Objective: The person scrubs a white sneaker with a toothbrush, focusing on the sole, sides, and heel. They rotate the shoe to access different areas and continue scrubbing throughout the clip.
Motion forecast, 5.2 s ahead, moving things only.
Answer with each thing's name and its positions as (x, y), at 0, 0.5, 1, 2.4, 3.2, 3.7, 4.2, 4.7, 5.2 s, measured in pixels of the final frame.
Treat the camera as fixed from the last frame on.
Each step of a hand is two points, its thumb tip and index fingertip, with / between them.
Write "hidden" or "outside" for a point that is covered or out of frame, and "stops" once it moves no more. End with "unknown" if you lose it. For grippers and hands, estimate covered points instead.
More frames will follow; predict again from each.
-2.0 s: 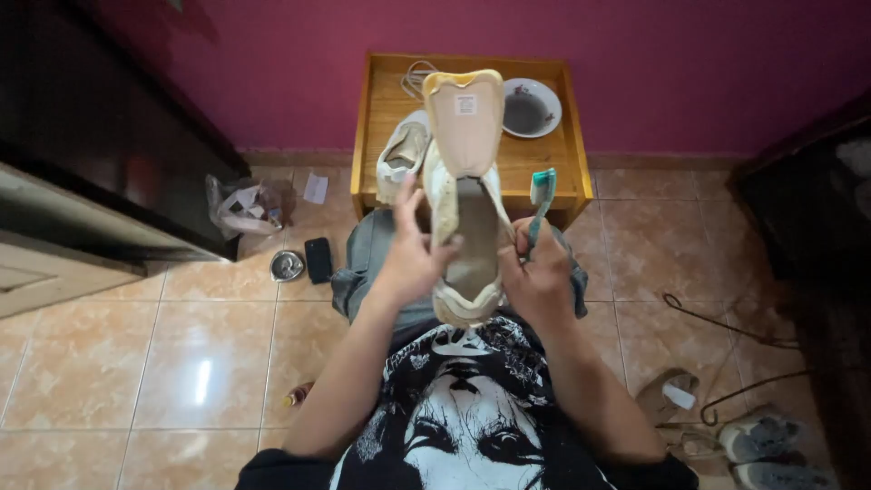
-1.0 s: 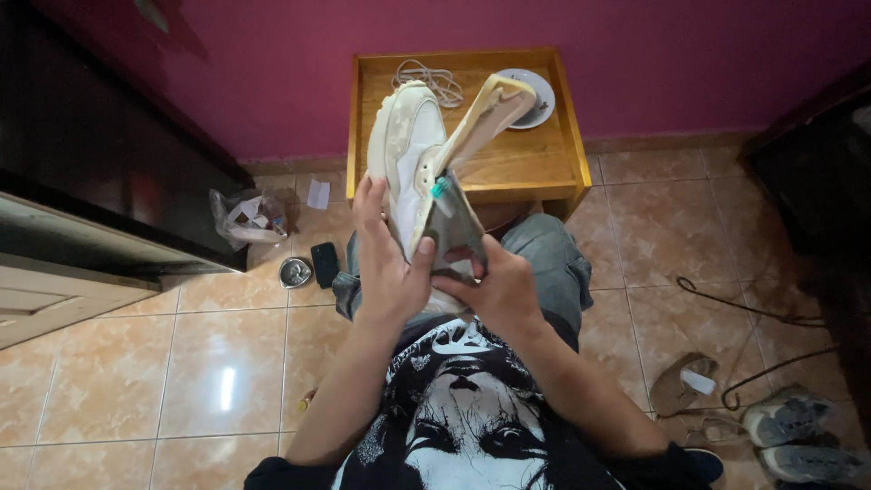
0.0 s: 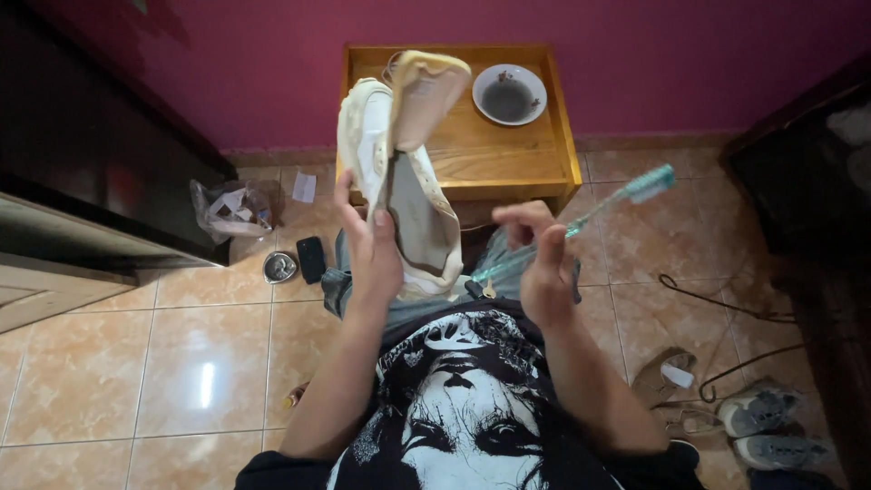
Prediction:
white and beige sneaker: (400, 184) (430, 199) (411, 193) (424, 197) (403, 186) (413, 194) (430, 189) stops
teal toothbrush: (588, 218) (525, 279) (555, 215) (501, 243) (499, 248) (499, 256) (477, 244) (528, 261) (527, 261)
left hand: (381, 211)/(344, 170) (416, 220)/(380, 174) (398, 211)/(358, 172) (421, 214)/(386, 176) (409, 210)/(357, 171) (399, 211)/(361, 175) (438, 223)/(396, 178) (401, 216)/(368, 172) (402, 220)/(371, 174)
right hand: (566, 227)/(497, 218) (462, 252)/(458, 244) (515, 236)/(496, 253) (484, 248)/(485, 235) (492, 252)/(484, 246) (488, 262)/(481, 254) (462, 249)/(457, 226) (539, 262)/(507, 258) (532, 264)/(508, 270)

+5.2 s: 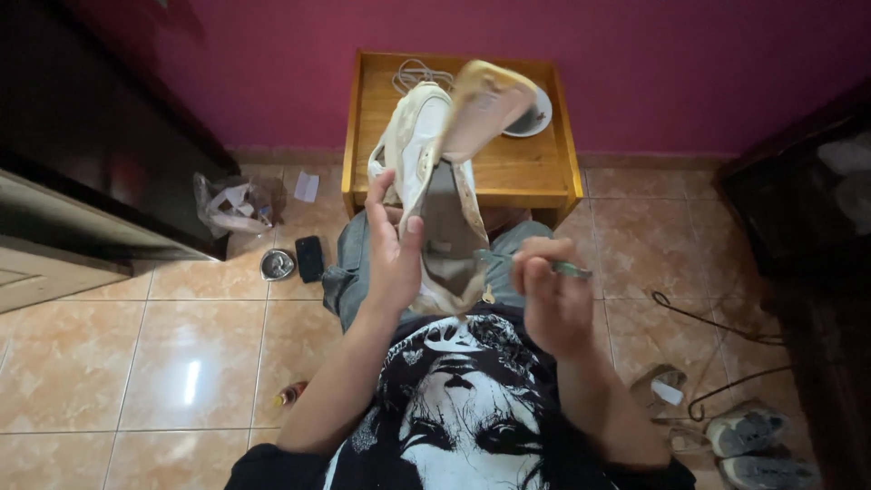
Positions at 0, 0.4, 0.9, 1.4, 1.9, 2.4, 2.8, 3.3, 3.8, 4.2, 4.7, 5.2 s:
white and beige sneaker: (435, 195) (431, 192) (423, 201) (418, 207) (410, 210) (404, 208) (409, 217) (405, 211) (391, 205) (381, 201) (379, 200) (402, 200)
teal toothbrush: (533, 263) (535, 267) (536, 209) (499, 207) (512, 217) (494, 278) (492, 283) (500, 247) (485, 262) (473, 310) (475, 295) (482, 203)
left hand: (412, 218)/(383, 172) (406, 214)/(376, 173) (363, 217)/(369, 180) (354, 217)/(367, 181) (342, 211)/(363, 177) (334, 210)/(361, 180) (328, 224)/(360, 191) (321, 210)/(359, 179) (317, 214)/(356, 182) (309, 207)/(348, 177) (307, 204)/(347, 173) (336, 222)/(373, 172)
right hand: (539, 266)/(514, 271) (541, 249)/(516, 250) (605, 257)/(574, 225) (521, 230)/(507, 219) (527, 227)/(519, 244) (523, 269)/(516, 287) (517, 288)/(509, 294) (518, 260)/(517, 270) (516, 270)/(513, 289) (495, 308)/(493, 317) (497, 294)/(499, 308) (500, 234)/(439, 230)

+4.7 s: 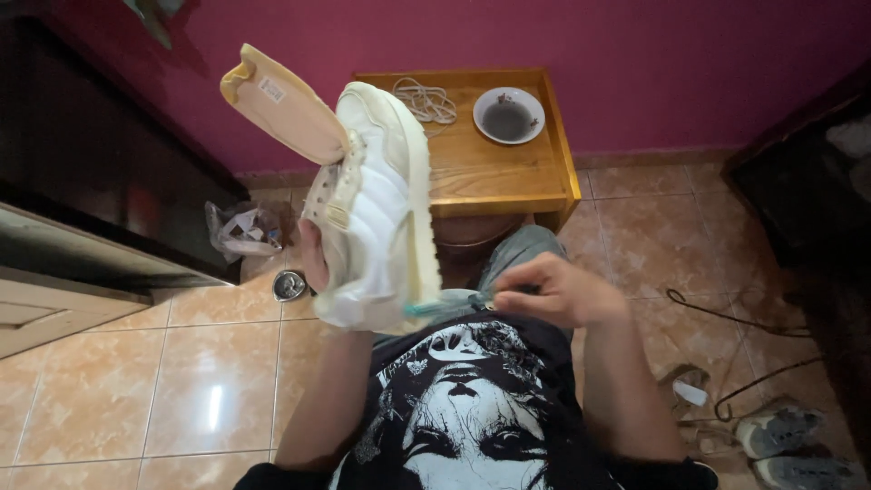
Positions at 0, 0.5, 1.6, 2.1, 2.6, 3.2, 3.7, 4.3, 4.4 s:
white and beige sneaker: (374, 214) (394, 212) (425, 181) (383, 191) (383, 192) (407, 210) (430, 211) (418, 196) (415, 194)
teal toothbrush: (472, 301) (474, 210) (491, 209) (477, 198) (445, 249) (547, 90) (547, 147) (519, 216) (528, 220)
left hand: (304, 222)/(342, 190) (329, 237)/(363, 188) (417, 245)/(399, 250) (353, 217)/(341, 241) (356, 236)/(340, 262) (351, 262)/(337, 287) (365, 270)/(344, 291) (397, 229)/(384, 247) (410, 223)/(393, 238)
right hand: (494, 299)/(497, 312) (493, 239)/(434, 239) (437, 283)/(441, 250) (475, 186)/(515, 198) (433, 255)/(482, 219) (562, 81)/(599, 81) (548, 131)/(582, 123) (528, 209)/(518, 239) (531, 213)/(521, 241)

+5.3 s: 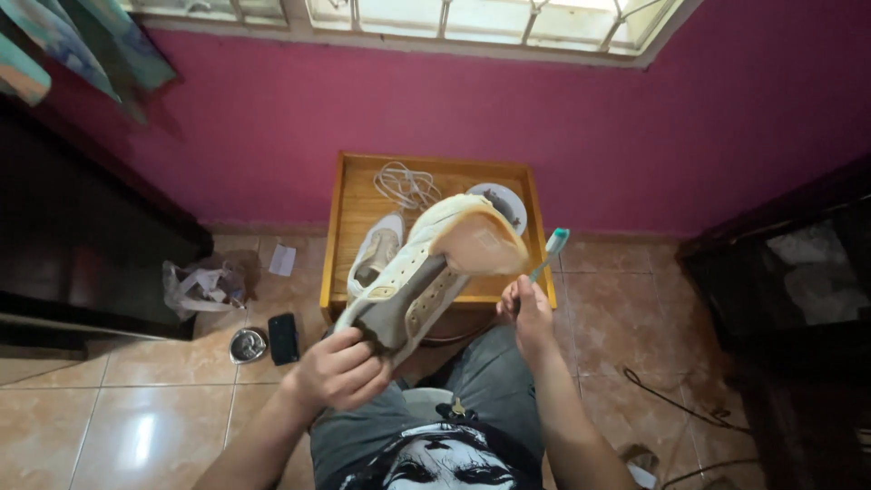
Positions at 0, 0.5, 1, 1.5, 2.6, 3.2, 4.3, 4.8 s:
white and beige sneaker: (415, 283) (332, 255) (294, 272) (351, 295) (407, 323) (433, 297) (426, 313) (431, 311)
teal toothbrush: (539, 268) (591, 273) (586, 284) (512, 402) (535, 337) (492, 339) (453, 318) (471, 305)
left hand: (393, 364)/(382, 369) (318, 347)/(301, 346) (297, 381)/(262, 381) (351, 407)/(326, 396) (410, 402)/(391, 402) (457, 334)/(441, 337) (445, 302)/(441, 304) (423, 304)/(430, 313)
right hand: (523, 276)/(515, 299) (549, 273)/(541, 275) (536, 273)/(545, 304) (438, 345)/(426, 298) (482, 341)/(483, 342) (465, 358)/(465, 350) (437, 345)/(438, 333) (461, 311)/(450, 313)

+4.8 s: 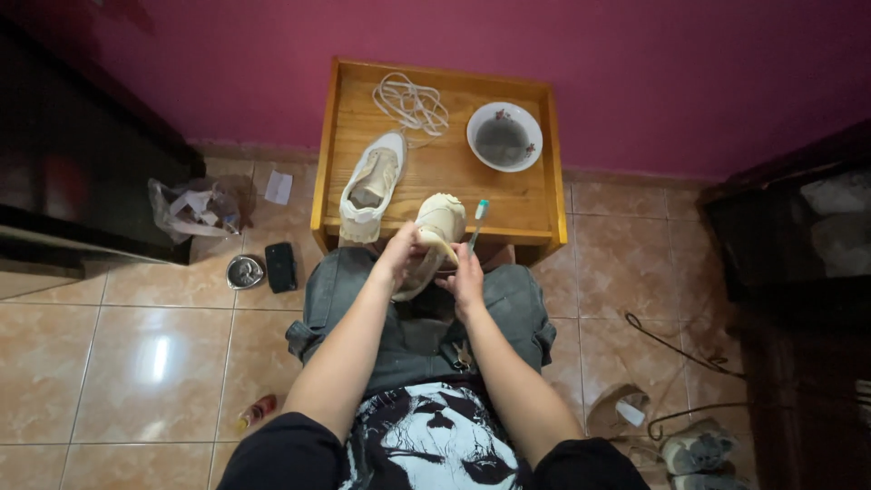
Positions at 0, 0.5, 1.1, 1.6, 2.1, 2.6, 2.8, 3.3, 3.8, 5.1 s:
white and beige sneaker: (430, 241) (433, 243) (413, 251) (390, 293) (376, 292) (360, 289) (359, 281) (361, 252) (377, 219) (346, 236)
teal toothbrush: (474, 237) (469, 226) (439, 298) (460, 279) (444, 261) (412, 317) (415, 317) (418, 345) (429, 318) (452, 258)
left hand: (421, 232)/(428, 242) (427, 264)/(431, 244) (381, 268)/(412, 259) (352, 301)/(380, 290) (324, 305)/(358, 297) (305, 309)/(333, 302) (297, 298)/(325, 293) (282, 280)/(309, 276) (295, 245)/(319, 242) (309, 307)/(350, 283)
right hand: (461, 243)/(451, 245) (434, 259)/(452, 240) (471, 298)/(474, 304) (500, 285)/(473, 274) (481, 260)/(474, 248) (459, 283)/(429, 280) (486, 268)/(447, 282) (473, 311)/(435, 324) (468, 310)/(452, 304) (501, 269)/(487, 261)

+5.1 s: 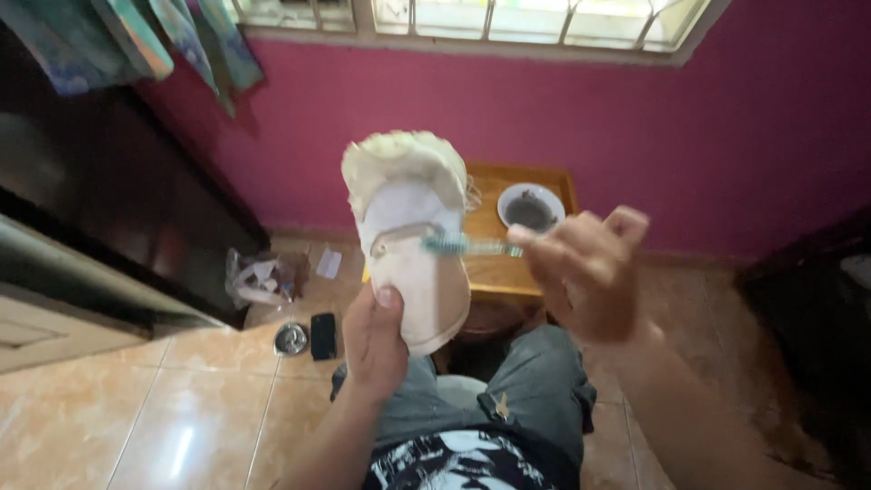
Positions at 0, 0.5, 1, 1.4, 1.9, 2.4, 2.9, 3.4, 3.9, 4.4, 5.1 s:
white and beige sneaker: (411, 238) (420, 253) (412, 252) (397, 260) (401, 260) (425, 250) (447, 239) (459, 249) (477, 264) (478, 259) (422, 240)
teal toothbrush: (490, 246) (458, 268) (476, 268) (488, 235) (508, 213) (471, 265) (478, 284) (500, 291) (499, 318) (496, 317) (482, 322)
left hand: (381, 288)/(410, 278) (402, 314)/(424, 314) (422, 305)/(424, 326) (420, 318)/(407, 347) (410, 328)/(417, 339) (486, 352)/(435, 287) (508, 377)/(455, 267) (478, 414)/(456, 269) (374, 406)/(461, 260) (361, 389)/(454, 257) (380, 282)/(412, 259)
right hand: (527, 254)/(515, 248) (496, 268)/(480, 258) (518, 262)/(509, 261) (539, 219)/(517, 228) (552, 208)/(534, 198) (533, 240)/(497, 248) (503, 266)/(504, 273) (542, 294)/(522, 286) (525, 292)/(569, 321) (545, 280)/(519, 291) (518, 329)/(500, 310)

